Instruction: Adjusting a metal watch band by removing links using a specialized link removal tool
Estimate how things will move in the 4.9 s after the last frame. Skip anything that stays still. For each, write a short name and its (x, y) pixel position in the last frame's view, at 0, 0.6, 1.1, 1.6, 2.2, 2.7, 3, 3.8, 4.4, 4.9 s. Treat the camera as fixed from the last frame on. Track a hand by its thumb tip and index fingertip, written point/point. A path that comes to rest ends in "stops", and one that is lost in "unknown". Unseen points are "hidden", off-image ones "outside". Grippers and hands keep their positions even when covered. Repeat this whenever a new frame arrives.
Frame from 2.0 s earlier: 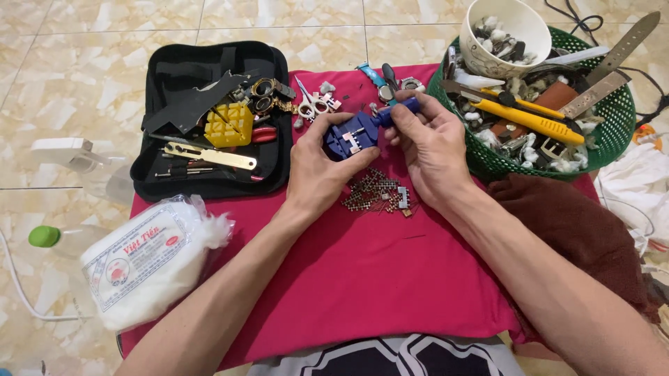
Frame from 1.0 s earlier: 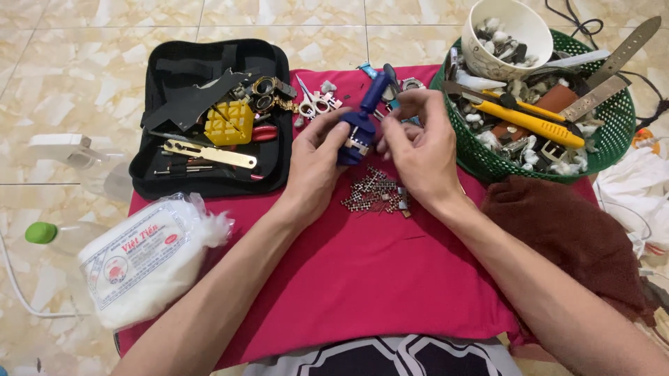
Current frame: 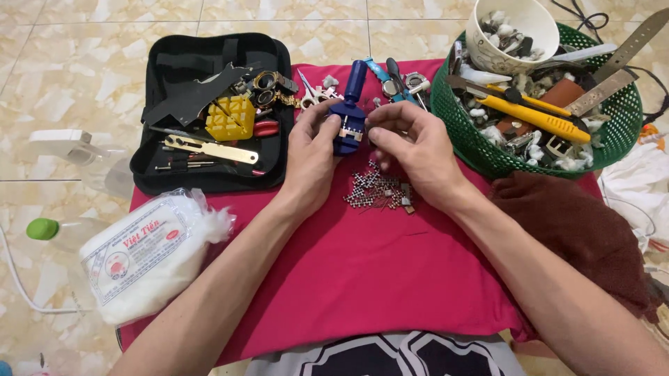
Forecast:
blue link removal tool: (349, 114) (351, 115) (350, 114) (354, 115) (355, 111) (362, 117) stops
left hand: (336, 115)/(338, 99) (340, 116)/(344, 99) (344, 117)/(346, 93) (352, 133)/(348, 96) (351, 137)/(348, 90) (354, 139)/(355, 100) (356, 139)/(355, 100) (354, 141)/(353, 103) stops
right hand: (371, 133)/(369, 118) (365, 139)/(363, 131) (369, 135)/(364, 125) (372, 133)/(365, 122) (366, 134)/(366, 126) (365, 141)/(376, 132) (371, 138)/(380, 128) stops

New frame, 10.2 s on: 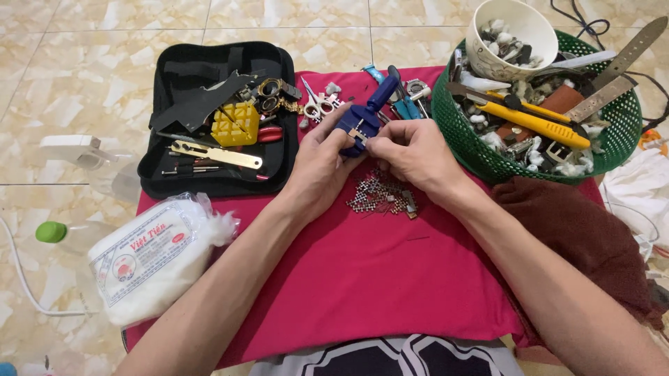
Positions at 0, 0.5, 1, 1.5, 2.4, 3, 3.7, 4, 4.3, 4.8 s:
right hand: (370, 146)/(372, 152) (370, 144)/(370, 151) (365, 144)/(366, 152) (363, 140)/(367, 151) (365, 141)/(368, 152) (370, 133)/(369, 143) (365, 134)/(368, 146) (364, 137)/(368, 149) (368, 133)/(369, 145) (368, 132)/(371, 143)

